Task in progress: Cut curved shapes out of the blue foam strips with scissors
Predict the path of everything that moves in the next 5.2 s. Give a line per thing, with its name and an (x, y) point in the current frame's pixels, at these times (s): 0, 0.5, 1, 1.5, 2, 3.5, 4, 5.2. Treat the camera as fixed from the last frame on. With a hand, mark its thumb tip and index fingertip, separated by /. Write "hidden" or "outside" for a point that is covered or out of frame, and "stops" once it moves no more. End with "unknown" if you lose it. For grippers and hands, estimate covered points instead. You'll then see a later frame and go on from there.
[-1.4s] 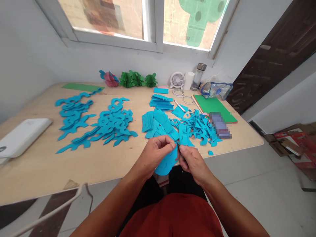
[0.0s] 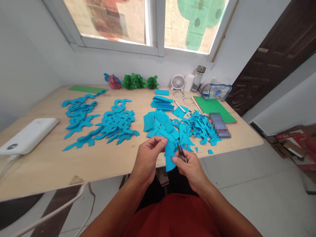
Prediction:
small black scissors: (181, 153) (185, 146) (180, 164) (175, 166) (175, 168) (179, 172) (179, 163) (172, 152)
blue foam strip with curved cuts: (170, 155) (172, 153) (164, 144) (164, 148) (163, 152) (168, 159) (168, 155) (167, 140)
left hand: (168, 141)/(166, 144) (172, 151)/(168, 156) (164, 145)/(162, 150) (166, 150)/(163, 152) (167, 154)/(165, 154) (171, 163)/(165, 165) (168, 158)/(163, 155) (170, 142)/(164, 145)
right hand: (172, 156)/(176, 160) (175, 149)/(179, 152) (181, 153)/(173, 162) (176, 155)/(172, 171) (177, 158)/(174, 176) (180, 166)/(173, 180) (180, 161)/(174, 173) (173, 147)/(168, 158)

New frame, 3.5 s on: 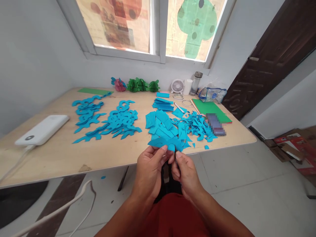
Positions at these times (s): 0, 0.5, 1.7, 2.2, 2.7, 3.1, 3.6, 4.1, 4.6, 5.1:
small black scissors: (176, 157) (176, 150) (171, 142) (171, 142) (170, 141) (170, 142) (170, 142) (170, 143) (170, 144) hidden
blue foam strip with curved cuts: (167, 144) (167, 142) (166, 132) (166, 132) (166, 132) (167, 133) (167, 133) (166, 137) (166, 140) (166, 141)
left hand: (169, 146)/(164, 149) (167, 144)/(163, 142) (169, 133)/(163, 136) (168, 134)/(163, 137) (167, 133)/(163, 136) (167, 133)/(164, 137) (167, 134)/(163, 138) (168, 133)/(166, 136) (168, 134)/(165, 139) (168, 135)/(166, 140)
right hand: (177, 151)/(171, 164) (177, 148)/(172, 159) (172, 138)/(167, 148) (172, 138)/(167, 148) (171, 139)/(167, 149) (171, 139)/(167, 150) (171, 139)/(168, 151) (171, 141)/(168, 154) stops

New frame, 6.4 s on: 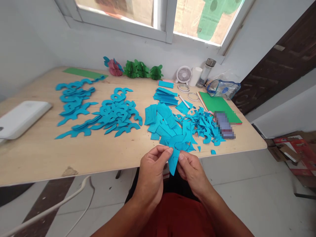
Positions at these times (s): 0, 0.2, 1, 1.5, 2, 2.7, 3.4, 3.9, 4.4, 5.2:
blue foam strip with curved cuts: (174, 157) (174, 157) (175, 159) (176, 160) (179, 160) (181, 157) (182, 157) (184, 156) stops

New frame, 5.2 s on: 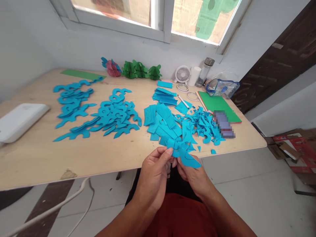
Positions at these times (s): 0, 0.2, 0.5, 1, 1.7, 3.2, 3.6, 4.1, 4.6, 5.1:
small black scissors: hidden hidden hidden (192, 147) (199, 146) (186, 161) (185, 161) (185, 160) (191, 152) (191, 149)
blue foam strip with curved cuts: (186, 157) (186, 157) (187, 154) (188, 158) (179, 152) (180, 172) (177, 173) (186, 172) (188, 169) (177, 169)
left hand: (173, 148)/(172, 155) (174, 148)/(174, 153) (175, 148)/(173, 151) (178, 149)/(176, 152) (169, 145)/(164, 148) (173, 156)/(171, 158) (174, 158)/(171, 159) (175, 158)/(170, 159) (174, 158)/(171, 161) (177, 159)/(174, 159)
right hand: (178, 155)/(177, 168) (178, 155)/(177, 167) (179, 155)/(179, 167) (182, 148)/(182, 151) (192, 147)/(187, 149) (181, 166)/(177, 162) (180, 165)/(178, 164) (182, 163)/(178, 162) (185, 155)/(183, 158) (181, 151)/(184, 158)

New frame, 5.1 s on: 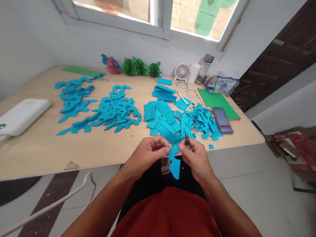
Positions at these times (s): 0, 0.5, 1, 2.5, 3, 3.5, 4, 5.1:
small black scissors: (188, 142) (188, 143) (177, 156) (177, 153) (177, 152) (177, 152) (177, 152) (188, 146)
blue foam strip with curved cuts: (174, 160) (169, 157) (166, 149) (168, 152) (168, 152) (168, 152) (168, 152) (171, 151)
left hand: (174, 151)/(171, 151) (174, 150)/(172, 150) (170, 142)/(169, 144) (172, 143)/(170, 149) stops
right hand: (178, 144)/(181, 150) (183, 144)/(182, 147) (178, 157)/(174, 168) (178, 153)/(174, 166) (178, 152)/(174, 165) (177, 152)/(174, 164) (177, 153)/(175, 165) (176, 145)/(183, 153)

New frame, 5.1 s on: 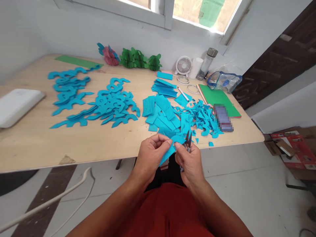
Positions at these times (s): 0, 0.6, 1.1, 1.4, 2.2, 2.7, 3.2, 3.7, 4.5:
small black scissors: (188, 143) (186, 143) (191, 144) (182, 151) (182, 154) (175, 154) stops
blue foam strip with curved cuts: (171, 148) (170, 155) (167, 152) (167, 152) (173, 136) (176, 137) (176, 138) (175, 138) (176, 141)
right hand: (176, 142)/(183, 150) (174, 145)/(179, 149) (180, 143)/(183, 146) (173, 151)/(173, 152) (180, 147)/(172, 152) (175, 147)/(168, 158) (174, 147)/(168, 158) (173, 147)/(168, 159) (173, 149)/(168, 163)

